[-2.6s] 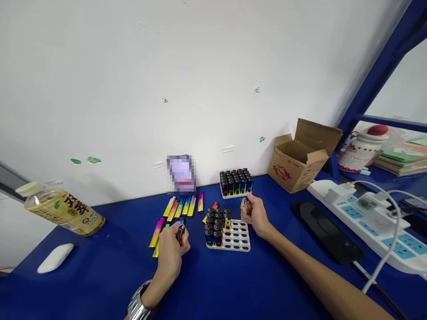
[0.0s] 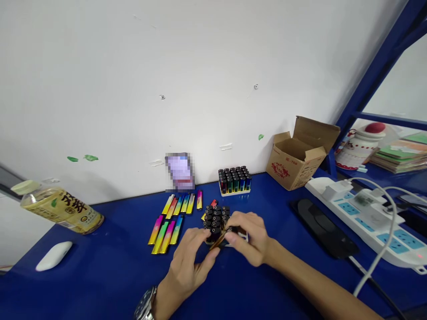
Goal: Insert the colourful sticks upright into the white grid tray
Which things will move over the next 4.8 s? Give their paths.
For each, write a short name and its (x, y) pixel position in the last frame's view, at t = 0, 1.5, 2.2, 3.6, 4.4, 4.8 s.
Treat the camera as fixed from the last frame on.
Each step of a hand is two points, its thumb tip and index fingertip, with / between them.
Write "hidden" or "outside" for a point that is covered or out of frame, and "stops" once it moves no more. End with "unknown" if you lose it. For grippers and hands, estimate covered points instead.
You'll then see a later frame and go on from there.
blue-yellow gradient lighter: (177, 229) hidden (183, 232) hidden (215, 241) (226, 237)
gold gradient lighter: (221, 238) (225, 229) stops
red-yellow gradient lighter: (211, 206) (199, 215) (246, 199) (245, 203) (240, 204) (239, 205)
left hand: (209, 243)/(211, 231) (195, 223)/(196, 220) (196, 222)/(197, 215) unknown
right hand: (231, 231)/(228, 235) (231, 210)/(245, 224) (246, 192)/(240, 195) (234, 199)/(249, 211) (240, 192)/(234, 208) (239, 192)/(232, 206)

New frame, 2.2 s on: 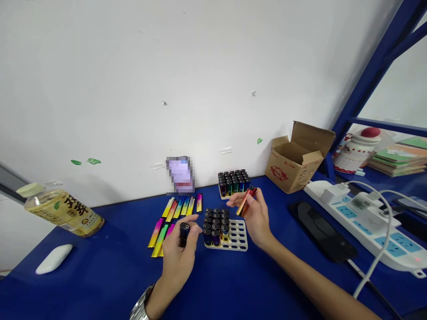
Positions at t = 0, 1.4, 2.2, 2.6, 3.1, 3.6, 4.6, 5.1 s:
blue-yellow gradient lighter: (183, 235) hidden (215, 243) (226, 240) hidden hidden hidden (225, 238)
red-yellow gradient lighter: (246, 202) (244, 206) (239, 207) (239, 208) (236, 207) (233, 214) (234, 217) (234, 218)
right hand: (245, 195)/(239, 198) (233, 202)/(248, 214) (240, 195)/(234, 211) (238, 195)/(232, 209) (236, 197)/(228, 198) (232, 204)/(232, 205) (233, 206)/(224, 208) (238, 201)/(227, 204)

